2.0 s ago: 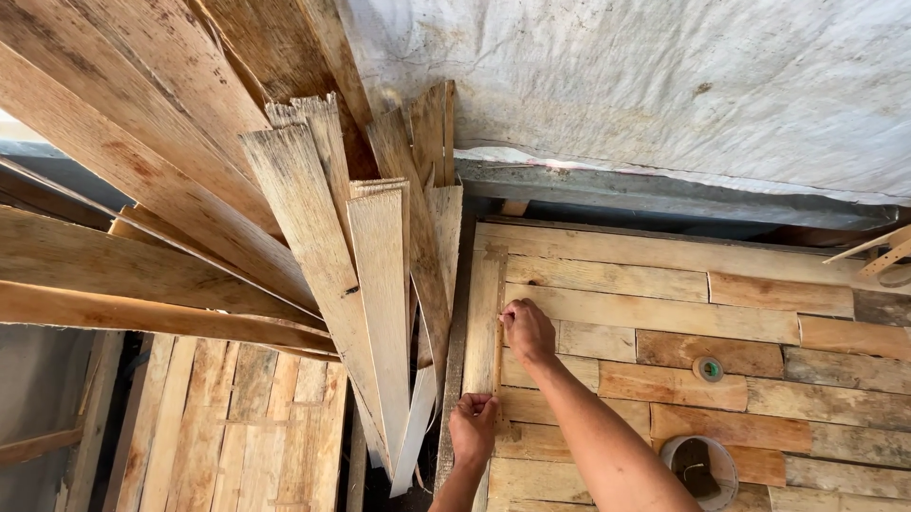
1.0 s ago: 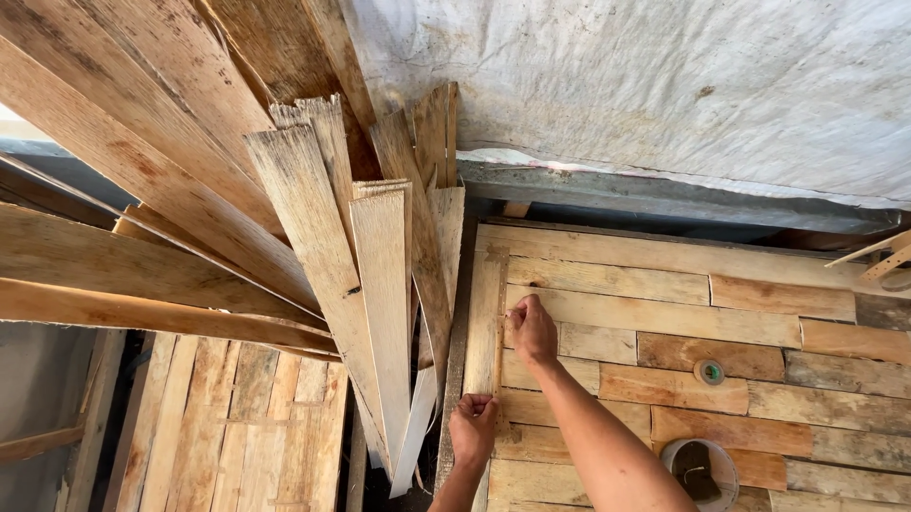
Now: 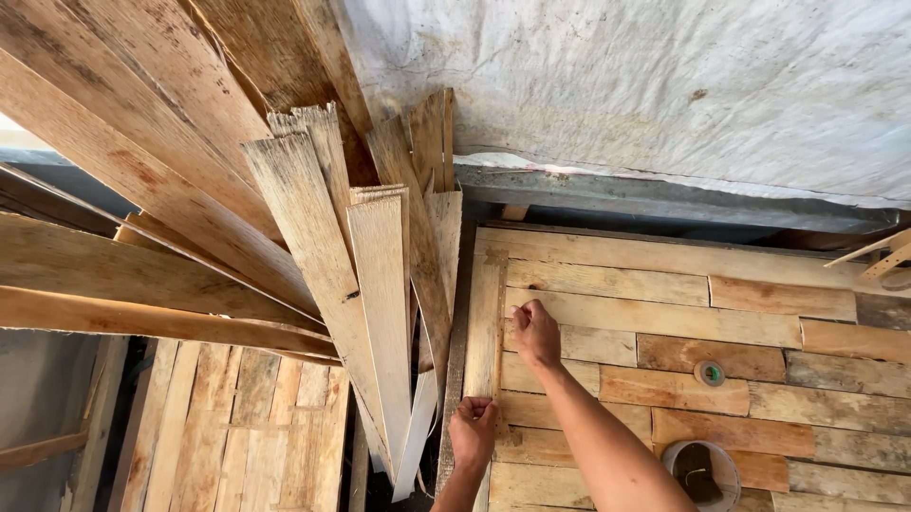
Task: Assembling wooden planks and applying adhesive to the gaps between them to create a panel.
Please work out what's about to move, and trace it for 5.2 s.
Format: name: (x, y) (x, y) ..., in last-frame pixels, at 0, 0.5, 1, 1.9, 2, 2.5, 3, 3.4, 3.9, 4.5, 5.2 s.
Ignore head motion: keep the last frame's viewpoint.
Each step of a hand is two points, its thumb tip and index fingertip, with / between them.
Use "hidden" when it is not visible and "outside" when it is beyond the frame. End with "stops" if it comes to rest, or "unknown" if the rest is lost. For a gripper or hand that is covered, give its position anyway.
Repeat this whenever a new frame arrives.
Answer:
right hand: (514, 309)/(519, 317) (497, 320)/(517, 332) (497, 327)/(515, 333) (504, 331)/(516, 334) (511, 334)/(521, 342) (510, 343)/(518, 355) (500, 335)/(515, 356) (497, 336)/(511, 353) (497, 340)/(513, 357) (494, 351)/(513, 357) (507, 351)/(514, 358)

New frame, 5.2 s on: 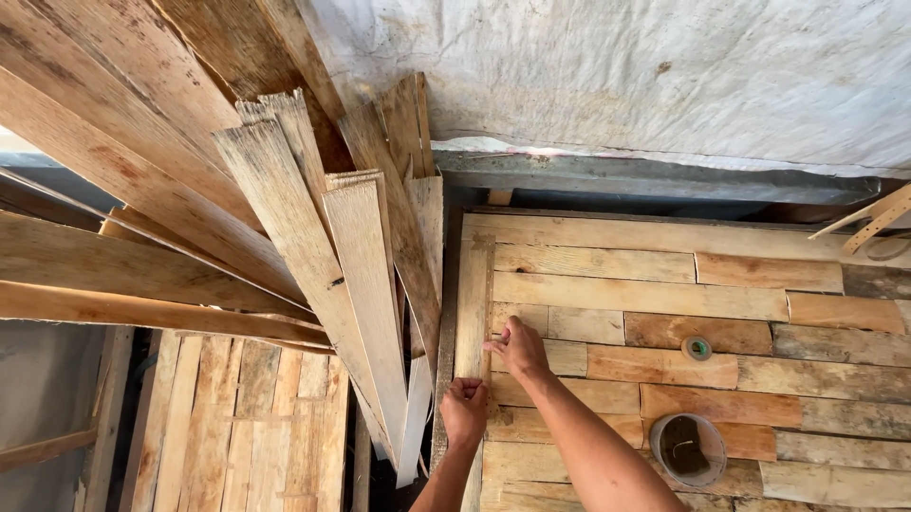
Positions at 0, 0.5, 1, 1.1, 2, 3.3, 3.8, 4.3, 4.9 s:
left hand: (484, 383)/(480, 386) (483, 382)/(481, 384) (478, 367)/(470, 354) (478, 367)/(468, 352) (475, 366)/(467, 340) stops
right hand: (497, 333)/(504, 340) (508, 319)/(502, 341) (509, 316)/(505, 333) (510, 316)/(505, 333) (502, 315)/(502, 318) (491, 348)/(495, 325) (485, 344)/(495, 337) (497, 317)/(495, 337) (499, 317)/(503, 332)

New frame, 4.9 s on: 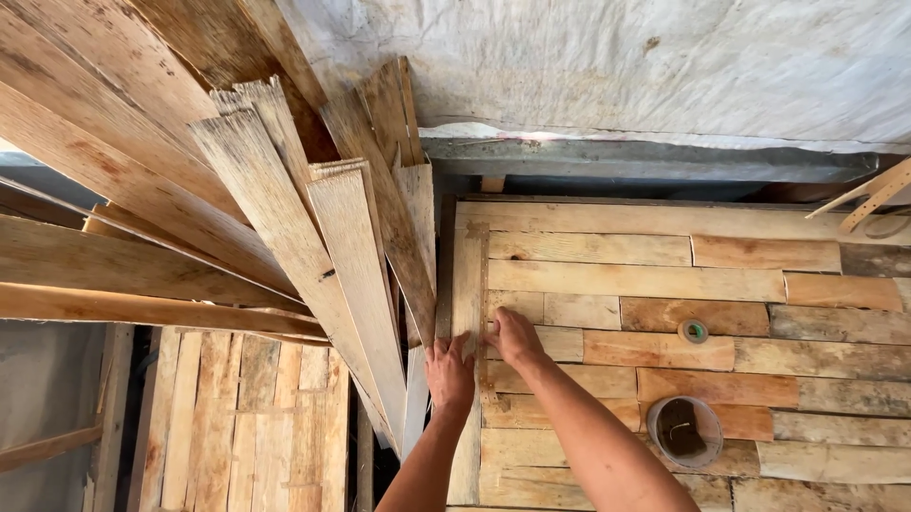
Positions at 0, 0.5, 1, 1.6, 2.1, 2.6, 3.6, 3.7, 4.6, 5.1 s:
left hand: (473, 358)/(464, 332) (479, 358)/(468, 333) (478, 356)/(469, 331) (465, 360)/(474, 321) (466, 358)/(474, 319) (464, 358)/(475, 319) (468, 355)/(478, 322) (469, 356)/(476, 325) (491, 377)/(487, 385) (494, 389)/(489, 397)
right hand: (496, 312)/(501, 327) (496, 311)/(499, 328) (486, 298)/(516, 304) (479, 291)/(510, 307) (485, 281)/(511, 305) (484, 290)/(499, 296) (489, 302)/(505, 309) (492, 309)/(502, 316) (502, 361)/(506, 366) (494, 364)/(506, 368)

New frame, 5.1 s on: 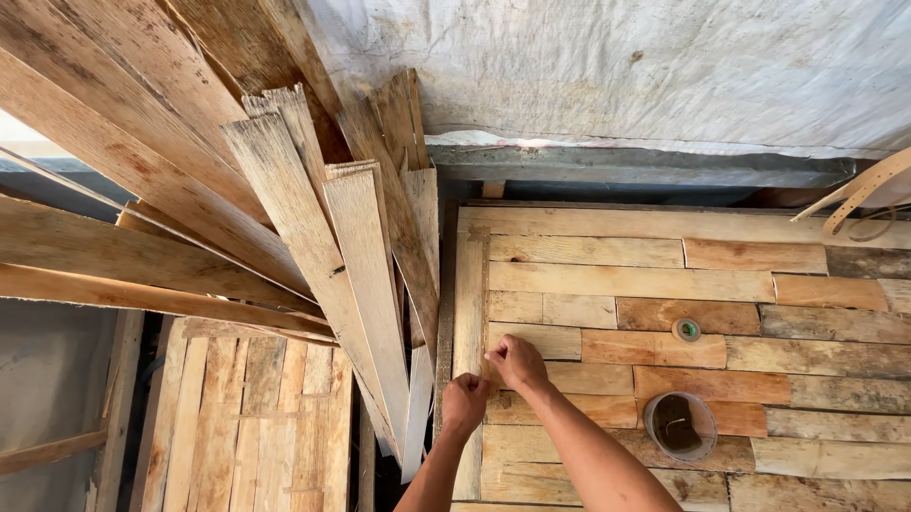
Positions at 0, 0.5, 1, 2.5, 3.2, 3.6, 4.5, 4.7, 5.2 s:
left hand: (486, 381)/(482, 388) (485, 378)/(480, 388) (485, 380)/(481, 389) (485, 385)/(482, 396) (487, 383)/(483, 393) (516, 392)/(504, 404) (490, 392)/(489, 404) (517, 403)/(516, 412) (569, 423)/(567, 412)
right hand: (486, 356)/(498, 360) (500, 338)/(498, 358) (499, 336)/(497, 359) (490, 350)/(500, 360) (479, 367)/(499, 359) (486, 358)/(499, 355) (518, 385)/(525, 387) (563, 410)/(562, 397) (635, 435)/(662, 414)

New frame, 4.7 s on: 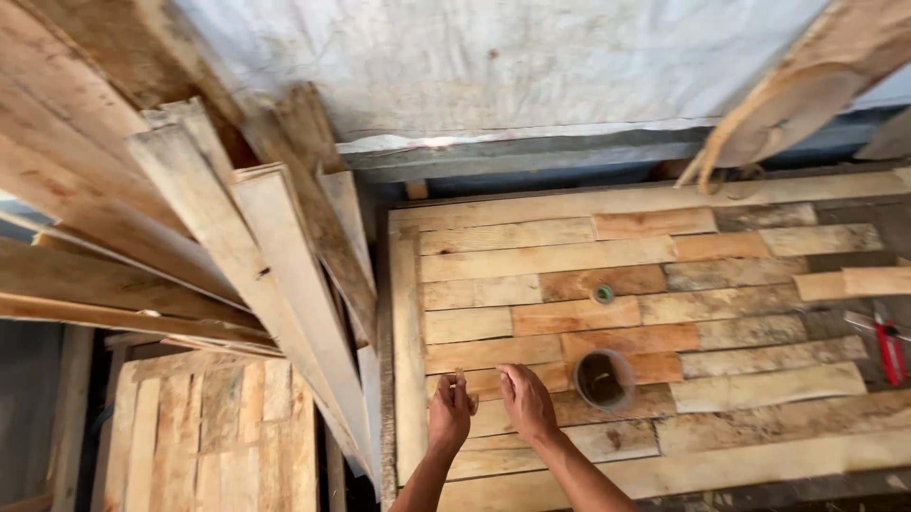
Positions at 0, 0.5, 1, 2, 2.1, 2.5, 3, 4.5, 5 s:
left hand: (462, 378)/(463, 388) (511, 391)/(510, 382) (484, 394)/(496, 385) (421, 364)/(417, 342) (420, 363)/(417, 340) (419, 360)/(416, 339) (419, 361)/(417, 340) (422, 365)/(424, 342) (422, 365)/(424, 345)
right hand: (502, 377)/(501, 366) (572, 394)/(596, 374) (576, 388)/(596, 365) (439, 358)/(427, 324) (437, 358)/(427, 322) (432, 353)/(425, 317) (430, 358)/(424, 317) (461, 364)/(432, 338) (458, 355)/(441, 319)

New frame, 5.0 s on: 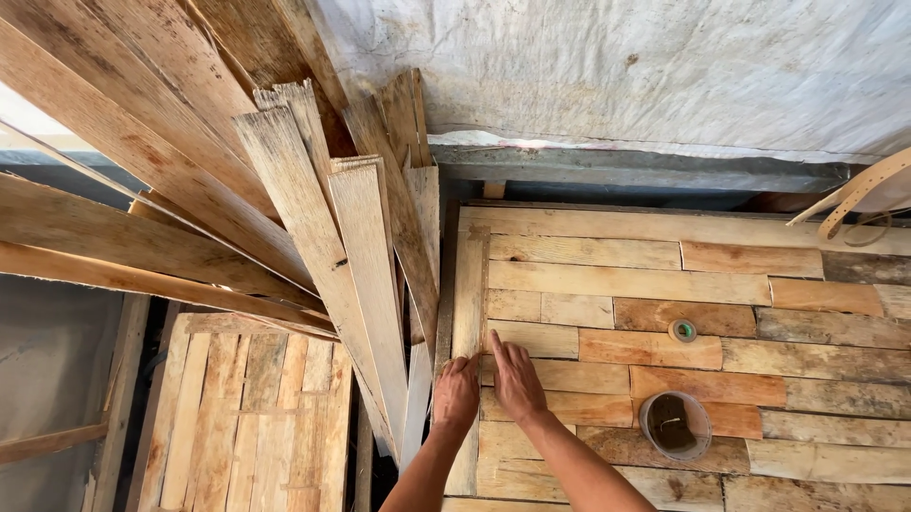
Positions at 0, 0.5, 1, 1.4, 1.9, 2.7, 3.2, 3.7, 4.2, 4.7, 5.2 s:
left hand: (472, 375)/(475, 353) (474, 374)/(477, 352) (473, 376)/(475, 351) (473, 372)/(474, 352) (474, 378)/(474, 352) (511, 385)/(512, 368) (544, 420)/(552, 403) (511, 412)/(515, 394) (475, 390)/(475, 375) (469, 386)/(473, 368) (469, 383)/(472, 367)
right hand: (508, 368)/(496, 329) (514, 379)/(489, 346) (513, 377)/(491, 334) (514, 381)/(483, 352) (516, 379)/(486, 343) (542, 399)/(539, 359) (641, 434)/(669, 408) (629, 416)/(650, 390) (509, 390)/(496, 360) (499, 394)/(481, 356) (507, 376)/(480, 341)

